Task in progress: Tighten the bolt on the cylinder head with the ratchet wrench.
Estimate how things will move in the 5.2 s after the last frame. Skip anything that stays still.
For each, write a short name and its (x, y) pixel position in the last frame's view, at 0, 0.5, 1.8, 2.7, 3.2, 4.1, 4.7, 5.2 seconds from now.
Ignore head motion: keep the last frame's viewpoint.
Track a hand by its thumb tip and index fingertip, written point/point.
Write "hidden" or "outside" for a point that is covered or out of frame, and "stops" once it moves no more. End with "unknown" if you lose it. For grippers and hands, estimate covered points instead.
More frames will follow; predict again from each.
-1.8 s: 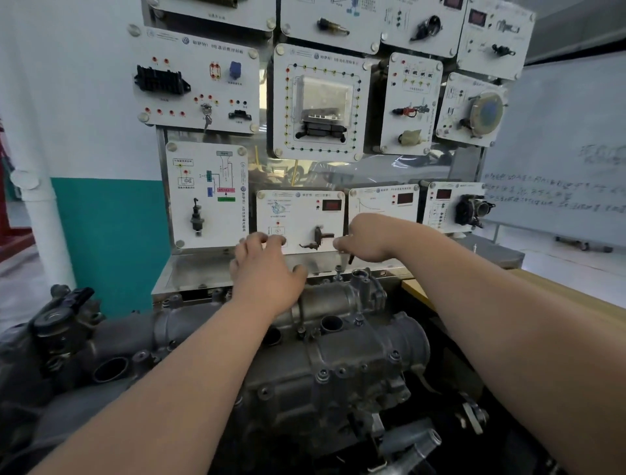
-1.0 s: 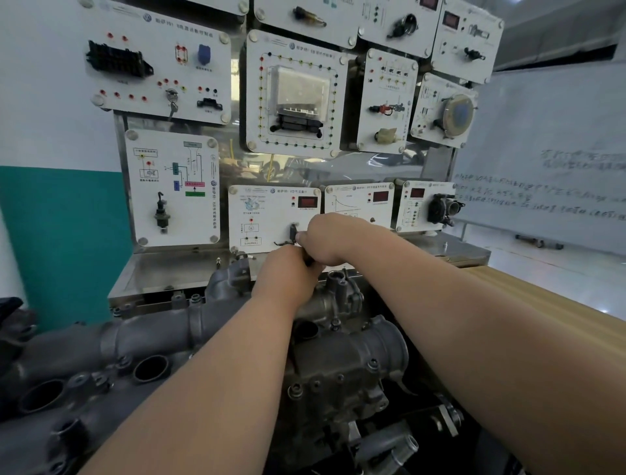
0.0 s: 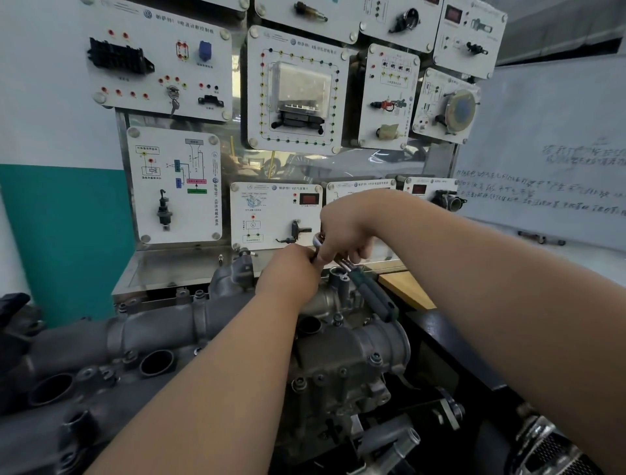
ratchet wrench with green handle: (358, 278) (335, 267) (373, 246) (348, 270) (363, 253) (359, 251) (350, 264) (340, 273)
left hand: (320, 252)/(309, 276) (311, 250)/(311, 262) (319, 249)/(319, 256) (315, 257)/(312, 271) (319, 245)/(312, 270) (318, 242)/(318, 260) (315, 247)/(310, 265) (323, 250)/(314, 265)
right hand: (320, 257)/(339, 257) (309, 242)/(337, 246) (319, 239)/(339, 242) (312, 244)/(335, 246) (310, 251)/(336, 252) (312, 242)/(345, 241) (307, 245)/(330, 248) (303, 248)/(336, 248)

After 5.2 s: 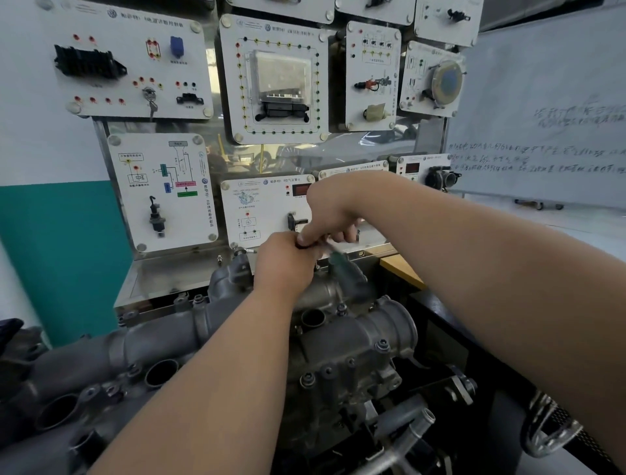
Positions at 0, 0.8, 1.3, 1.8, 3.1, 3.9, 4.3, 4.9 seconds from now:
ratchet wrench with green handle: (338, 262) (307, 246) (331, 261) (326, 239) (337, 236) (332, 252) (331, 255) (323, 258)
left hand: (319, 241)/(312, 257) (318, 243)/(315, 255) (312, 239)/(314, 262) (297, 244)/(306, 248) (307, 249)/(310, 246) (313, 249)/(318, 232) (295, 246)/(307, 253) (293, 237)/(297, 243)
right hand: (299, 241)/(332, 238) (304, 238)/(322, 240) (333, 244)/(324, 233) (297, 230)/(301, 213) (302, 230)/(308, 213) (296, 229)/(308, 209) (298, 231)/(300, 215) (290, 232)/(306, 220)

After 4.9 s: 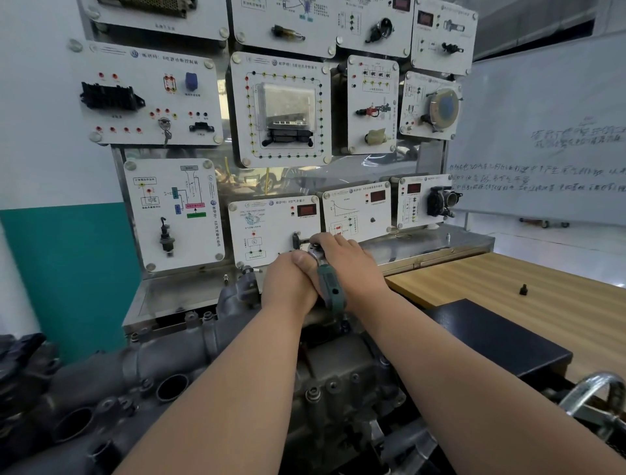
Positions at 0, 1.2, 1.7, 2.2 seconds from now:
ratchet wrench with green handle: (327, 276) (345, 267) (329, 276) (323, 274)
left hand: (298, 257)/(302, 262) (312, 269)/(321, 265) (307, 256)/(310, 266) (293, 256)/(300, 251)
right hand: (295, 251)/(310, 240) (302, 252)/(298, 232) (304, 246)/(312, 238) (288, 251)/(299, 241)

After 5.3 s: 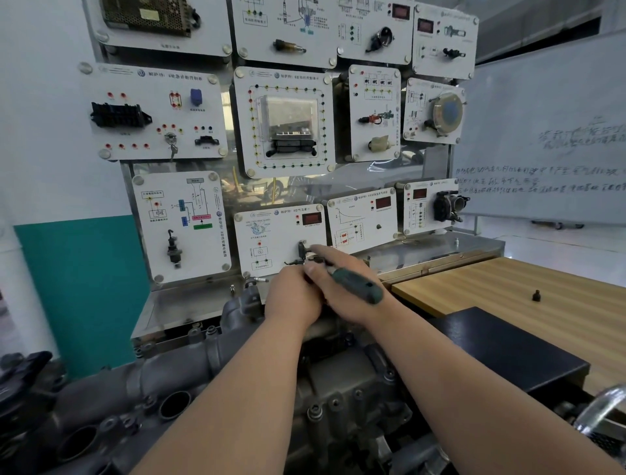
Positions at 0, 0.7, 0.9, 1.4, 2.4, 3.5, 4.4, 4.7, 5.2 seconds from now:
ratchet wrench with green handle: (342, 277) (357, 261) (356, 290) (360, 255) (365, 262) (337, 293) (319, 300) (310, 268) (309, 267)
left hand: (312, 273)/(319, 276) (325, 266)/(321, 278) (326, 271)/(321, 287) (327, 268)/(323, 280) (327, 274)/(321, 276) (322, 271)/(313, 285) (330, 270)/(319, 282) (325, 272)/(321, 288) (323, 268)/(322, 285)
right hand: (305, 263)/(307, 249) (344, 260)/(340, 251) (311, 259)/(333, 265) (321, 271)/(334, 264) (314, 270)/(328, 264) (304, 265)/(325, 266) (305, 265)/(331, 268) (308, 271)/(305, 253) (304, 267)/(317, 256)

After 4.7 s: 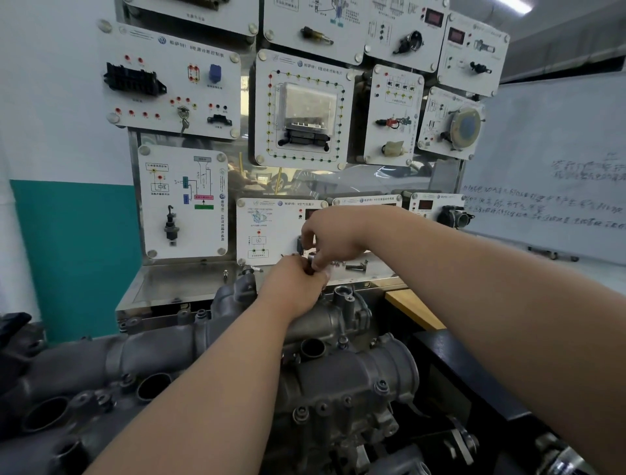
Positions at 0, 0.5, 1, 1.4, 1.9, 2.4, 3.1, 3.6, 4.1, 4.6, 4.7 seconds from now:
ratchet wrench with green handle: (311, 263) (310, 262) (364, 257) (361, 280) (367, 284) (364, 261) (316, 262) (369, 256) (312, 297) (358, 283) (336, 284)
left hand: (326, 269)/(319, 285) (324, 265)/(321, 282) (328, 271)/(316, 287) (327, 273)/(318, 281) (329, 273)/(317, 285) (325, 272)/(314, 287) (328, 271)/(319, 286) (328, 274)/(319, 287) (311, 272)/(308, 284) (328, 275)/(316, 289) (321, 272)/(313, 288)
right hand: (309, 266)/(307, 247) (305, 261)/(320, 252) (311, 270)/(337, 265) (306, 264)/(335, 270) (307, 268)/(330, 266) (304, 268)/(312, 257) (315, 270)/(331, 260) (309, 268)/(337, 259) (301, 268)/(330, 276) (319, 276)/(346, 269) (310, 271)/(343, 268)

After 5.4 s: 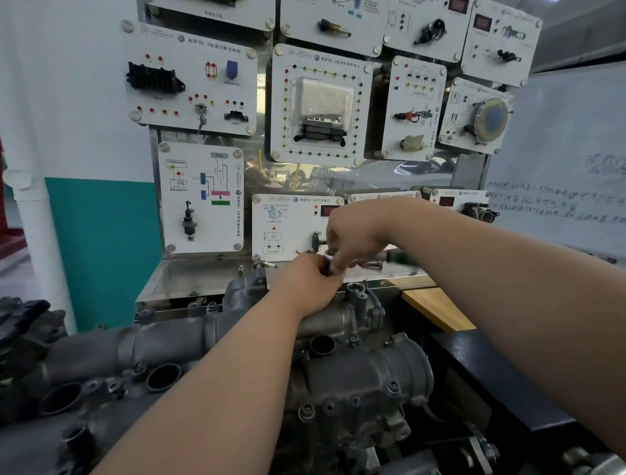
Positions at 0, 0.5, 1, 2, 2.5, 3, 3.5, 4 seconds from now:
ratchet wrench with green handle: (381, 258) (360, 277) (331, 260) (345, 307) (354, 305) (388, 278) (382, 275) (346, 284)
left hand: (342, 271)/(333, 283) (338, 268)/(328, 281) (343, 268)/(330, 285) (322, 274)/(324, 280) (332, 278)/(320, 277) (335, 258)/(333, 258) (340, 268)/(332, 279) (321, 268)/(324, 279)
right hand: (330, 270)/(348, 262) (321, 265)/(347, 264) (329, 268)/(339, 255) (324, 257)/(343, 272) (315, 262)/(348, 274) (332, 248)/(334, 258) (331, 252)/(354, 264) (333, 252)/(347, 262)

